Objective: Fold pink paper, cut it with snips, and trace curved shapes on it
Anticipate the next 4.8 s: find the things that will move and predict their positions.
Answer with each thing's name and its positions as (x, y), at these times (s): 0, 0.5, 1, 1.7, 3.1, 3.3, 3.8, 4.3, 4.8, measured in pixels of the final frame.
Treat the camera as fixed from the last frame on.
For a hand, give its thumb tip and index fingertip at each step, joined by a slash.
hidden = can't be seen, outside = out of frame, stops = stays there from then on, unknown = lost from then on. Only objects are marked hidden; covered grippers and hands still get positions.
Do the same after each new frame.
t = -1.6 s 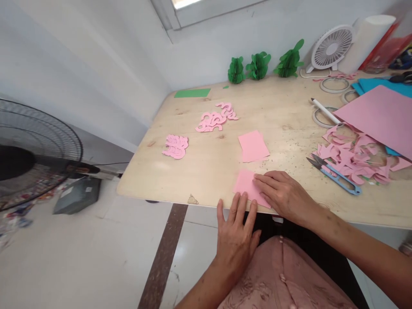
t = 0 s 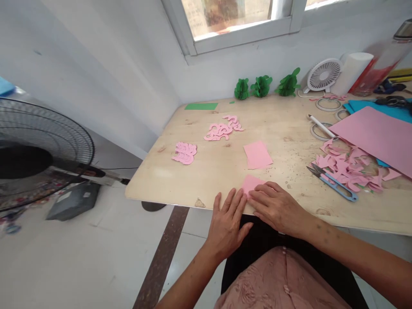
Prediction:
blue thread snips: (333, 183) (333, 183) (333, 183) (333, 183) (330, 181) (336, 180) (298, 201) (290, 206) (292, 209)
folded pink paper strip: (256, 189) (259, 191) (260, 192) (259, 191) (267, 195) (267, 195) (260, 198) stops
left hand: (249, 221)/(248, 197) (251, 223)/(248, 197) (248, 220)/(247, 197) (234, 190)/(228, 173) (260, 202)/(270, 183) (261, 198)/(269, 179) (254, 189)/(261, 175) (255, 189)/(263, 178) (258, 188)/(265, 178)
right hand: (255, 209)/(247, 201) (273, 216)/(261, 211) (274, 224)/(263, 211) (274, 221)/(262, 210) (338, 185)/(333, 186) (339, 185)/(329, 180) (298, 198)/(295, 204) (293, 198)/(302, 210) (291, 213)/(299, 214)

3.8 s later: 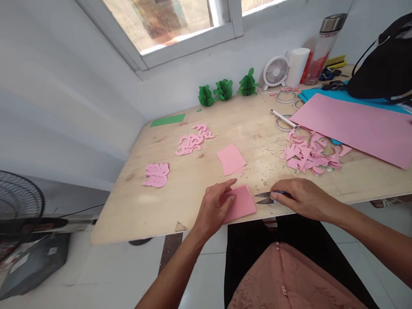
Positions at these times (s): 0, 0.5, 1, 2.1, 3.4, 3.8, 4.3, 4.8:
blue thread snips: (274, 197) (268, 204) (270, 207) (266, 212) (262, 227) (287, 213) (291, 212) (282, 205)
left hand: (232, 196)/(236, 180) (232, 195)/(239, 182) (236, 194)/(241, 182) (248, 212)/(254, 192) (245, 210)/(253, 192) (242, 217)/(236, 185) (239, 212)/(236, 188) (227, 206)/(229, 189)
right hand: (274, 194)/(274, 199) (269, 195)/(281, 204) (271, 211)/(278, 209) (266, 217)/(273, 211) (261, 231)/(269, 224) (286, 219)/(291, 212) (287, 217)/(293, 215) (280, 208)/(288, 207)

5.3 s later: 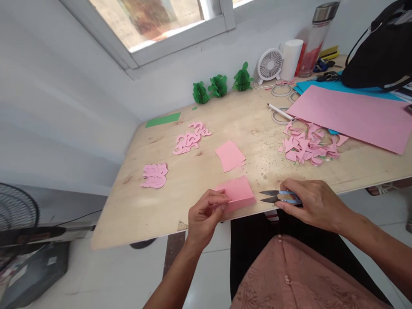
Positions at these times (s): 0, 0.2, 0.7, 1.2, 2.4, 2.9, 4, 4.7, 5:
blue thread snips: (281, 197) (278, 198) (269, 205) (269, 205) (260, 206) (261, 208) (274, 200) (276, 199) (270, 195)
folded pink paper strip: (236, 194) (236, 196) (242, 195) (242, 192) (242, 193) (243, 193) (239, 192) (233, 185) (232, 185)
left hand: (227, 205)/(229, 203) (225, 204)/(225, 201) (231, 195)/(230, 189) (234, 193)/(243, 176) (241, 197)/(250, 180) (240, 197)/(249, 181) (234, 203)/(227, 189) (222, 187)/(220, 180) (221, 188)/(220, 185)
right hand: (280, 201)/(285, 195) (277, 203)/(282, 197) (268, 209)/(276, 205) (266, 209)/(274, 203) (259, 210)/(267, 203) (256, 213)/(265, 204) (270, 205)/(277, 200) (272, 204)/(282, 200) (266, 200)/(276, 195)

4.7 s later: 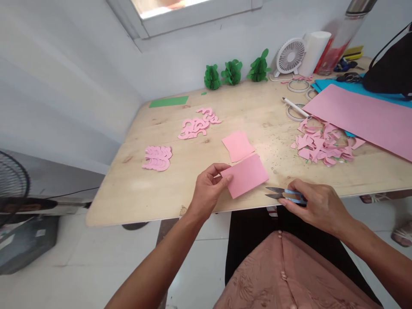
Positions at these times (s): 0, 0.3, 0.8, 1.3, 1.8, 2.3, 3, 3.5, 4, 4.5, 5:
blue thread snips: (287, 195) (281, 190) (284, 185) (265, 197) (263, 197) (258, 197) (253, 202) (297, 180) (296, 162) (304, 166) (305, 167)
folded pink paper strip: (245, 175) (245, 176) (245, 179) (244, 179) (247, 182) (245, 183) (248, 182) (246, 182) (253, 182) (245, 179) (250, 178)
left hand: (235, 175)/(232, 169) (234, 176)/(231, 173) (231, 178)/(228, 180) (233, 181)/(231, 166) (246, 185)/(253, 169) (245, 184)/(253, 168) (245, 184)/(252, 167) (241, 185)/(242, 167) (245, 198)/(248, 193) (234, 192)/(241, 192) (245, 199)/(252, 191)
right hand: (282, 199)/(293, 196) (277, 194)/(287, 191) (279, 189)/(290, 186) (261, 200)/(263, 189) (258, 201)/(268, 196) (255, 200)/(264, 196) (245, 207)/(255, 203) (297, 187)/(302, 181) (302, 167)/(302, 162) (290, 175)/(282, 173) (259, 171)/(258, 189)

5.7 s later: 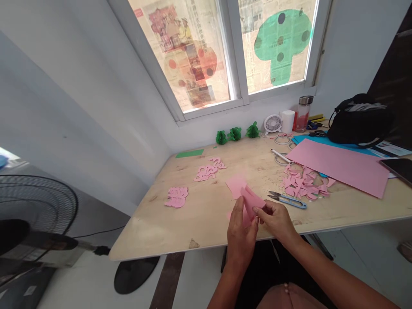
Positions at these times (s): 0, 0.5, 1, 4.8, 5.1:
folded pink paper strip: (251, 203) (245, 201) (285, 177) (258, 214) (268, 199)
folded pink paper strip: hidden hidden (245, 215) (248, 195) (256, 200)
left hand: (254, 219)/(243, 199) (244, 206)/(249, 206) (237, 220)/(232, 211) unknown
right hand: (252, 208)/(256, 218) (257, 204)/(258, 219) (300, 179)/(299, 187) (272, 200)/(263, 196) (288, 185)/(287, 188)

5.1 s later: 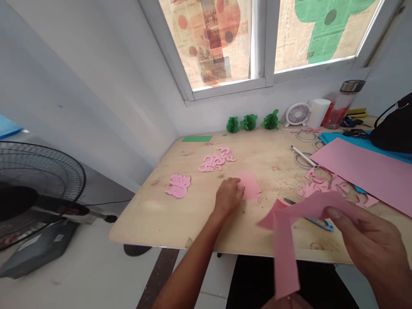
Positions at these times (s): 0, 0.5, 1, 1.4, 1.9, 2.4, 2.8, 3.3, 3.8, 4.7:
folded pink paper strip: (290, 219) (285, 235) (280, 231) (281, 234) (274, 247) (291, 258) (290, 256) (286, 243) (302, 251) (311, 262)
folded pink paper strip: (272, 216) (294, 251) (293, 249) (301, 260) (296, 267) (324, 280) (320, 277) (308, 265) hidden hidden
folded pink paper strip: (248, 184) (250, 186) (249, 185) (257, 196) (268, 200) (278, 200) (277, 200) (254, 210) (285, 241) (285, 240)
left hand: (246, 190)/(244, 188) (238, 182)/(236, 179) (236, 174)/(234, 178) (241, 178)/(236, 174) (246, 185)/(243, 185) (262, 211)/(261, 188) (256, 196)/(257, 186) (249, 191)/(246, 193) (272, 218)/(271, 204) (241, 193)/(244, 199)
right hand: (324, 209)/(319, 209) (305, 213)/(297, 216) (298, 205)/(294, 214) (290, 201)/(290, 180) (287, 200)/(286, 216) (286, 197)/(296, 213) (284, 201)/(287, 212) (292, 195)/(284, 205) (290, 198)/(286, 193) (292, 201)/(282, 200)

